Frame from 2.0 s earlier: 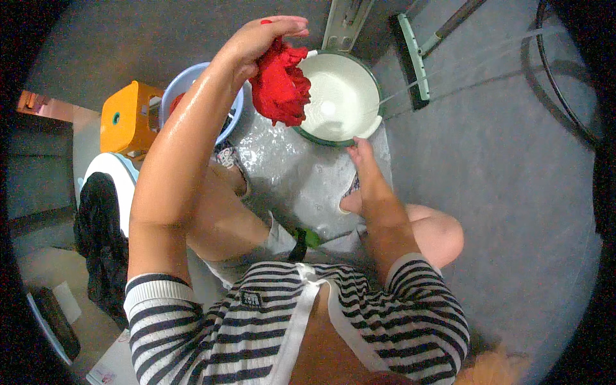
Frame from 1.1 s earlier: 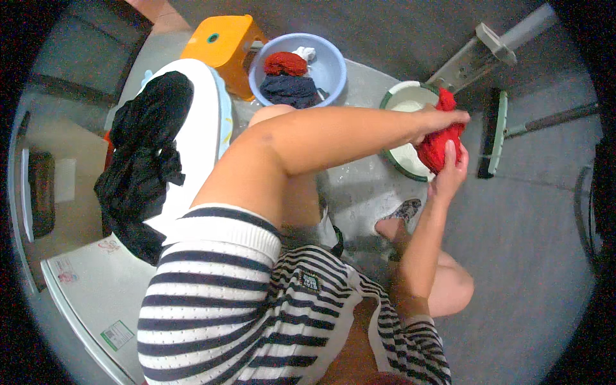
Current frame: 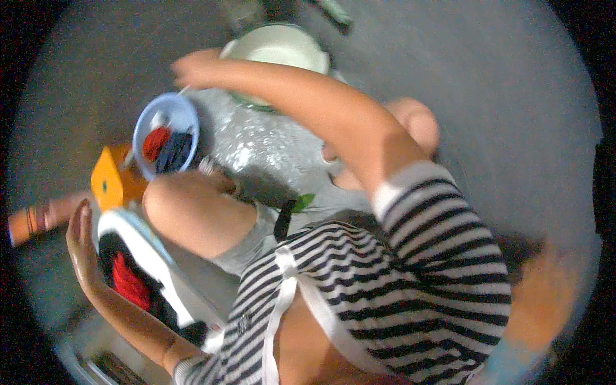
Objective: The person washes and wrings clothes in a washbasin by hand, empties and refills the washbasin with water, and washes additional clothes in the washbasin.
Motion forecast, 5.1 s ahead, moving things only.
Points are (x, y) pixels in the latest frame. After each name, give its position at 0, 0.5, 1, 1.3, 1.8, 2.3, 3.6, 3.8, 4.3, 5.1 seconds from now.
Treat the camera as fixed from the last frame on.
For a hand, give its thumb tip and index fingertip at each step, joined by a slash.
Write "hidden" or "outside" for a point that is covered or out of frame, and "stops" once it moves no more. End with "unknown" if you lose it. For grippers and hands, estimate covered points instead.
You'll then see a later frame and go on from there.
white cloth: (159, 120) (159, 120) (159, 120) (159, 120) (159, 120) (159, 120) (159, 120) (159, 120) (174, 144) (212, 118)
white washbasin with green rim: (275, 58) (275, 58) (275, 58) (275, 58) (275, 58) (275, 58) (275, 58) (271, 96) (271, 100) (283, 100)
left hand: (84, 210)/(83, 201) (50, 81)/(67, 65) (156, 176)/(163, 164) (206, 197)/(208, 180) (309, 257)/(308, 243) (297, 145)/(297, 141) (208, 159)/(201, 158) (214, 168)/(206, 164) (185, 149)/(176, 151) (221, 116)/(224, 100)
right hand: (180, 84)/(180, 77) (297, 128)/(295, 124) (377, 139)/(378, 135) (379, 165)/(380, 159) (358, 245)/(360, 239) (344, 150)/(346, 145) (332, 111)/(323, 102) (324, 125)/(313, 117) (308, 139)/(299, 130) (255, 109)/(252, 91)

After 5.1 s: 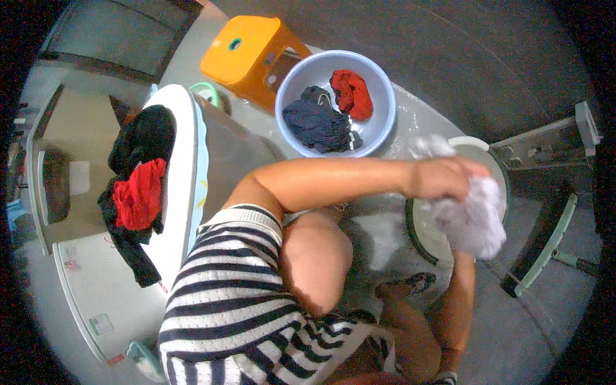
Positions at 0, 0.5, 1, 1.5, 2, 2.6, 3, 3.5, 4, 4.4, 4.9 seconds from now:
white cloth: (469, 207) (471, 224) (445, 210) (432, 209) stops
orange plastic stool: (252, 58) (252, 58) (252, 58) (237, 61) (228, 27) (407, 86) (504, 280) (516, 276) (519, 256) (491, 286) (404, 14)
left hand: (458, 195)/(481, 188) (318, 66)/(323, 67) (272, 64)/(283, 70) (235, 82)/(240, 71) (197, 67)/(217, 57) outside (558, 177)/(550, 185) (571, 219)/(564, 219) (573, 193)/(565, 198) (552, 217)/(542, 221) outside
right hand: (451, 205)/(470, 186) (473, 234)/(481, 218) (443, 238)/(453, 226) (452, 246)/(454, 241) (471, 263)/(469, 258) (543, 292)/(548, 275) (556, 287)/(555, 265) (537, 273)/(540, 260) (514, 317)/(535, 287) (558, 270)/(573, 248) (522, 250)/(521, 240)

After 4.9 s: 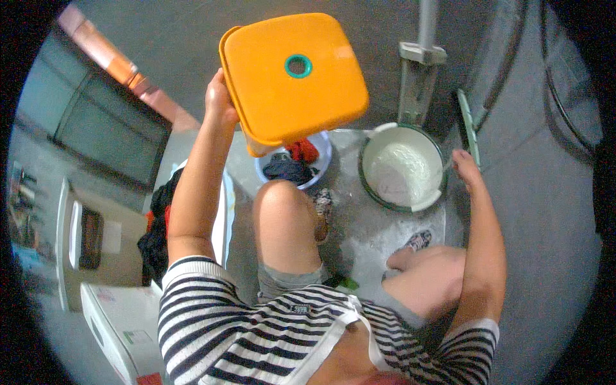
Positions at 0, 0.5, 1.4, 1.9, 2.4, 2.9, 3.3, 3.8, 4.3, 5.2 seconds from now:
white cloth: (393, 186) (393, 186) (393, 186) (393, 186) (393, 186) (393, 186) (393, 186) (393, 175) (392, 161) (367, 168)
orange plastic stool: (292, 81) (182, 111) (219, 137) (218, 142) (222, 140) (221, 149) stops
left hand: (225, 68)/(242, 63) (155, 128)/(163, 123) (235, 154)/(227, 156) (231, 169)/(222, 169) (199, 162)/(204, 161) (210, 168)/(213, 169) (247, 151)/(248, 153) (380, 179)/(381, 173) (365, 187)/(364, 182) (373, 156)/(379, 163)
right hand: (454, 151)/(454, 150) (450, 151)/(449, 149) (436, 169)/(435, 172) (421, 177)/(421, 181) (418, 184)/(417, 187) (415, 185)/(416, 188) (398, 186)/(402, 184) (398, 156)/(396, 151) (408, 153)/(410, 138) (361, 165)/(367, 160)

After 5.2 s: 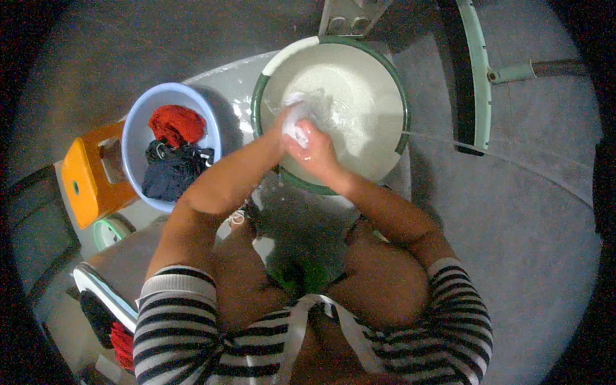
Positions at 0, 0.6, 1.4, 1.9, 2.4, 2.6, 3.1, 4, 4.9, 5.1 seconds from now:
white cloth: (296, 121) (293, 133) (311, 133) (296, 121) (327, 110) (295, 120) (339, 129) (353, 115) (337, 120) (326, 117)
left hand: (304, 103)/(315, 112) (295, 103)/(312, 111) (318, 112)/(331, 116) (292, 104)/(315, 112) (316, 117)/(322, 127) (312, 111)/(329, 117) (333, 167)/(339, 144) (295, 108)/(317, 92) (323, 131)/(327, 138) (318, 115)/(329, 128)
right hand: (287, 139)/(296, 123) (286, 137)/(292, 116) (307, 134)/(317, 123) (295, 135)/(298, 121) (351, 115)/(362, 105) (292, 141)/(297, 122) (358, 103)/(342, 106) (411, 112)/(410, 97) (370, 103)/(385, 93) (333, 120)/(340, 107)

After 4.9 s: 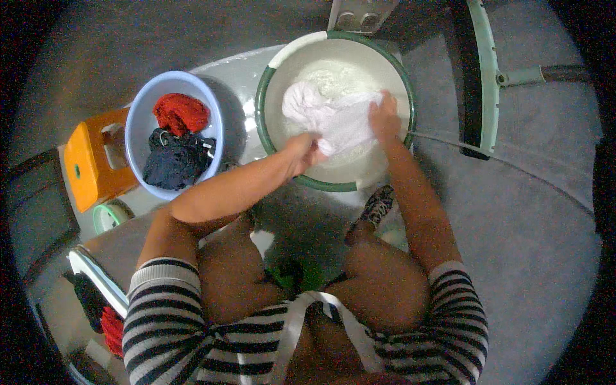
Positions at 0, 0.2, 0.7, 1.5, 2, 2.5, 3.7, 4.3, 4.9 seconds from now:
white cloth: (334, 117) (323, 114) (327, 110) (330, 120) (336, 110) (298, 122) (325, 108) (476, 67) (316, 104)
left hand: (319, 128)/(324, 135) (315, 112)/(326, 125) (297, 112)/(306, 117) (310, 120)/(318, 130) (326, 109)/(330, 109) (305, 92)/(326, 105) (311, 148)/(316, 131) (498, 87)/(456, 79) (301, 106)/(291, 103)
right hand: (369, 101)/(384, 91) (331, 117)/(339, 105) (353, 96)/(373, 82) (348, 116)/(367, 95) (361, 104)/(368, 104) (291, 143)/(294, 126) (332, 157)/(333, 135) (447, 90)/(438, 64) (326, 137)/(330, 109)

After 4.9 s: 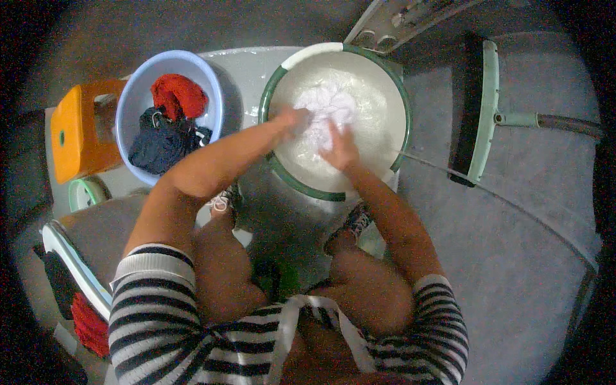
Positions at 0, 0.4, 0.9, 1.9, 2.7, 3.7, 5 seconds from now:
white cloth: (325, 111) (306, 125) (325, 119) (343, 118) (338, 121) (303, 129) (325, 119)
left hand: (311, 110)/(301, 105) (325, 100)/(345, 111) (317, 110)/(313, 120) (335, 111)/(333, 107) (323, 100)/(324, 113) (324, 99)/(330, 108) (335, 117)/(318, 109)
right hand: (327, 145)/(337, 118) (298, 143)/(304, 124) (345, 148)/(338, 131) (366, 134)/(376, 116) (351, 132)/(359, 115) (308, 138)/(305, 117) (360, 136)/(361, 126)

